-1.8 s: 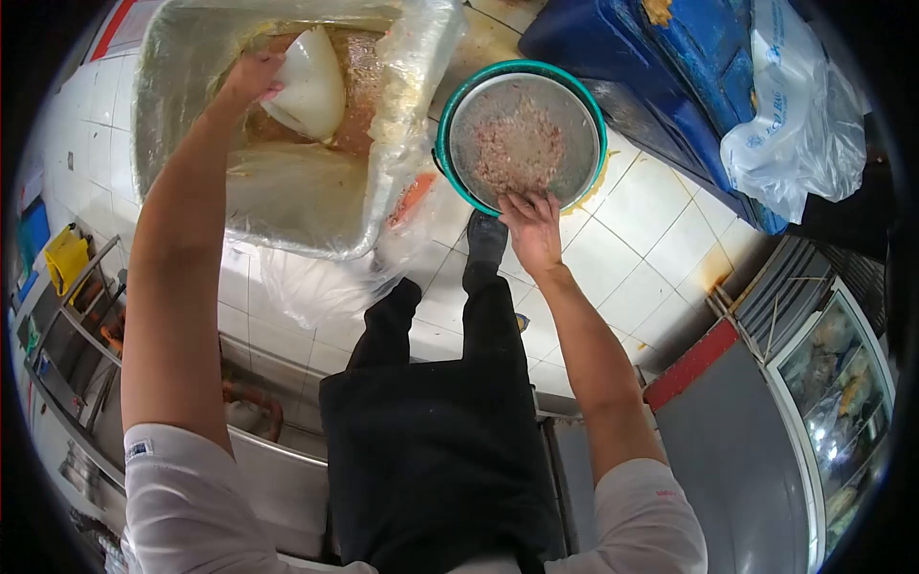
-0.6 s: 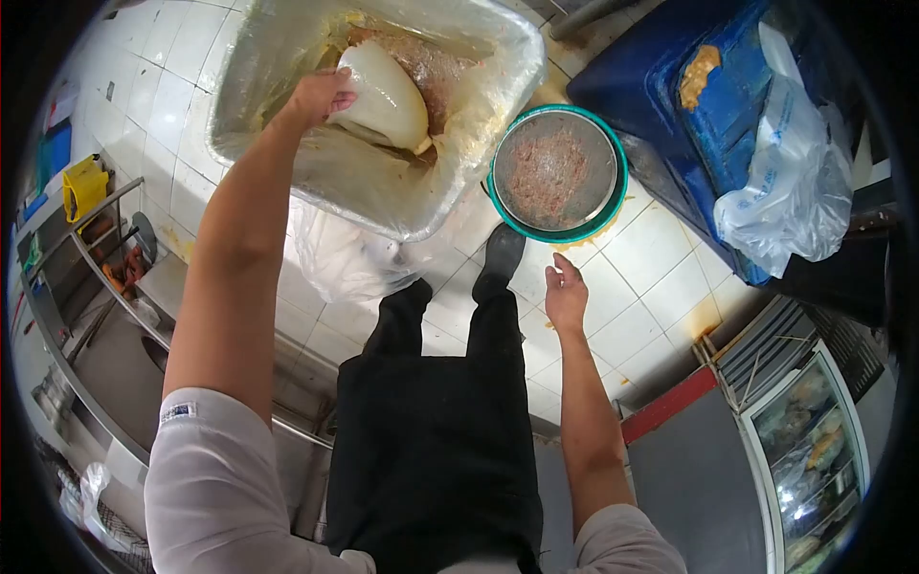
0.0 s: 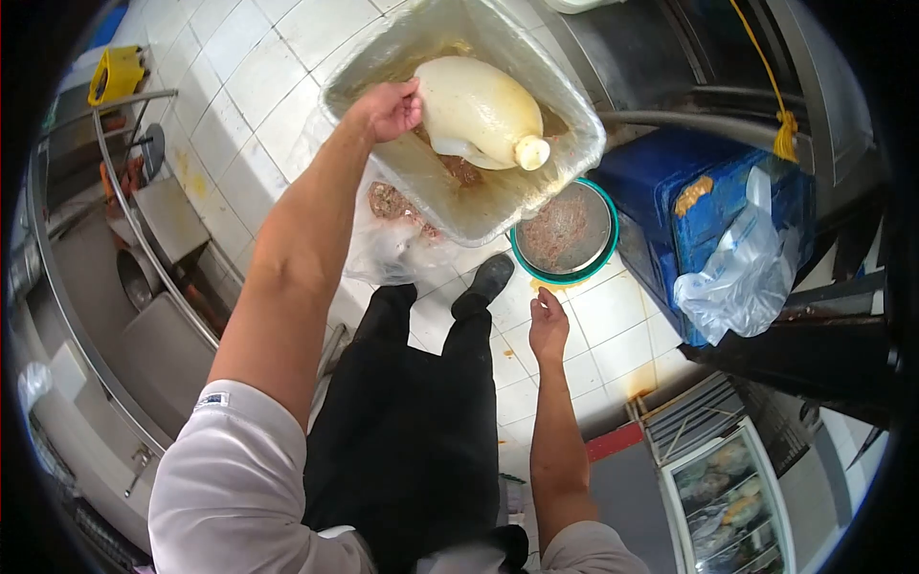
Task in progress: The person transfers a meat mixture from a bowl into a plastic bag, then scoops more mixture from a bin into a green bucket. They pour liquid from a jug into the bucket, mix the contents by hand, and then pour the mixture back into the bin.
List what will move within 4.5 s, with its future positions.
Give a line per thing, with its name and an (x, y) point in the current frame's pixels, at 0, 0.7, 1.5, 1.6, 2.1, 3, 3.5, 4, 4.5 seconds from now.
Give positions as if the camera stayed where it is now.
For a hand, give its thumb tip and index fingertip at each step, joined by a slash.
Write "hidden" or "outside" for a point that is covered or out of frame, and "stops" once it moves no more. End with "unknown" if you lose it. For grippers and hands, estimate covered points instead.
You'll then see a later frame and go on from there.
cut white plastic jug scoop: (478, 112) (472, 133) (438, 179) (437, 176) (155, 438) (172, 425) hidden hidden hidden
left hand: (416, 83)/(423, 90) (410, 109)/(419, 118) (353, 188)/(350, 188) (385, 196)/(378, 197) (259, 509)/(250, 440) (188, 435)/(197, 429) (203, 430)/(212, 429) (112, 418)/(114, 422) (38, 306)/(37, 303)
right hand: (534, 303)/(542, 291) (507, 158)/(505, 157) (472, 175)/(481, 174) (463, 182)/(472, 178) (306, 410)/(283, 383) (202, 372)/(178, 354) (406, 305)/(395, 278) (486, 331)/(499, 308) (521, 294)/(525, 283)

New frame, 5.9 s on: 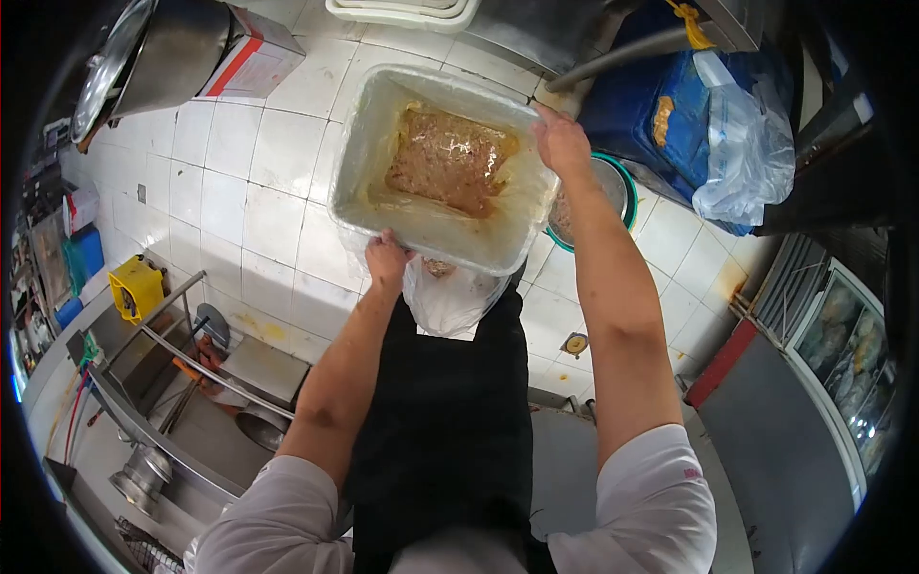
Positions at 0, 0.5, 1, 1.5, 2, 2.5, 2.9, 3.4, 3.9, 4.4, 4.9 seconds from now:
white plastic-lined bin: (445, 168) (437, 143) (444, 141) (472, 141) (501, 185) (517, 211) (519, 211) (516, 216) (505, 215) stops
left hand: (385, 226)/(396, 237) (349, 121)/(343, 129) (361, 183)/(352, 186) (370, 176)/(380, 168) (422, 191)/(425, 188) (471, 233)/(464, 235) (485, 240)/(478, 239) (513, 256)/(500, 256) stops
right hand: (535, 125)/(542, 113) (522, 201)/(528, 211) (507, 191)/(523, 192) (533, 192)/(540, 198) (534, 247)/(543, 253) (533, 264)/(537, 266) (531, 263)/(545, 266) (519, 277)/(519, 272) (505, 277)/(504, 274) (501, 271)/(499, 267) (501, 271)/(499, 268)

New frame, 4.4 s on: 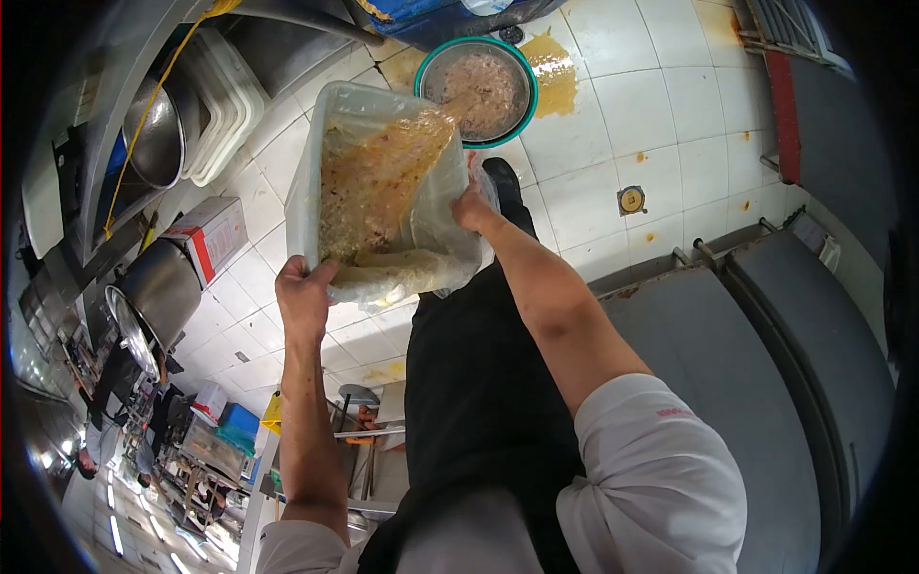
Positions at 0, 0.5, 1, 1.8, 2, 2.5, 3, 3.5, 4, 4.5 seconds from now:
white plastic-lined bin: (383, 189) (383, 190) (381, 190) (378, 188) (378, 186) (378, 187) (380, 184) (377, 183) (370, 181) (346, 171)
left hand: (330, 263)/(324, 273) (330, 262)/(326, 270) (332, 258)/(327, 268) (333, 257)/(327, 270) (332, 256)/(326, 270) (335, 254)/(327, 268) (335, 255)/(328, 269) (329, 259)/(322, 272) (285, 257)/(284, 258) (259, 244)/(263, 239)
right hand: (459, 214)/(460, 210) (456, 215)/(457, 212) (462, 213)/(454, 198) (449, 199)/(466, 174) (450, 196)/(461, 177) (447, 198)/(457, 191) (446, 195)/(461, 177) (441, 207)/(459, 177) (423, 220)/(428, 204) (379, 225)/(392, 219)

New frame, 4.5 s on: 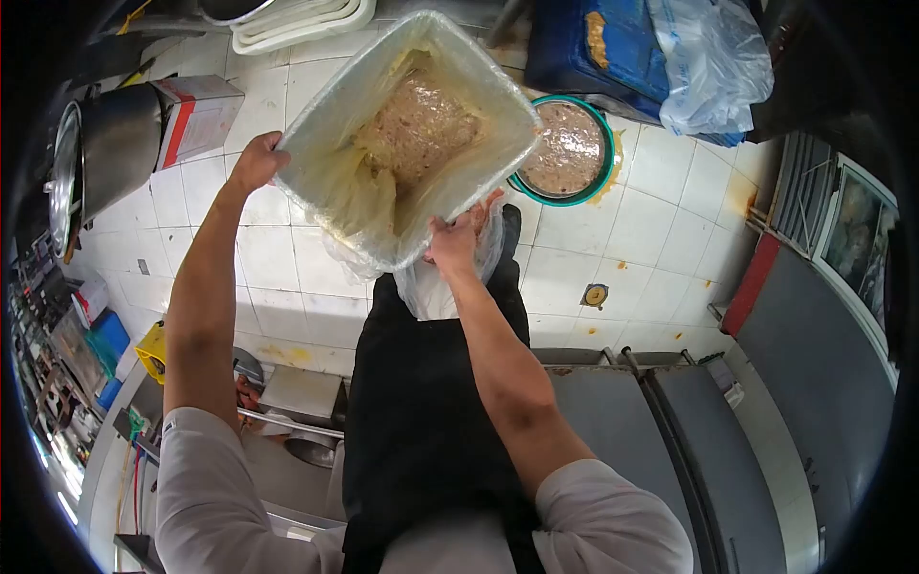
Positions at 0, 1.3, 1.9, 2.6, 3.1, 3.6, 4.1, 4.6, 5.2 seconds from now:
left hand: (283, 158)/(287, 155) (503, 184)/(485, 169) (500, 182)/(480, 162) (506, 183)/(489, 159) (516, 175)/(503, 152) (521, 176)/(509, 155) (521, 177)/(511, 155) (522, 186)/(508, 164) (527, 200)/(515, 178)
right hand: (431, 220)/(443, 220) (571, 191)/(568, 203) (564, 189)/(557, 196) (565, 198)/(560, 205) (579, 194)/(577, 201) (576, 197)/(573, 207) (584, 192)/(579, 203) (574, 195)/(568, 208) (576, 195)/(571, 208)

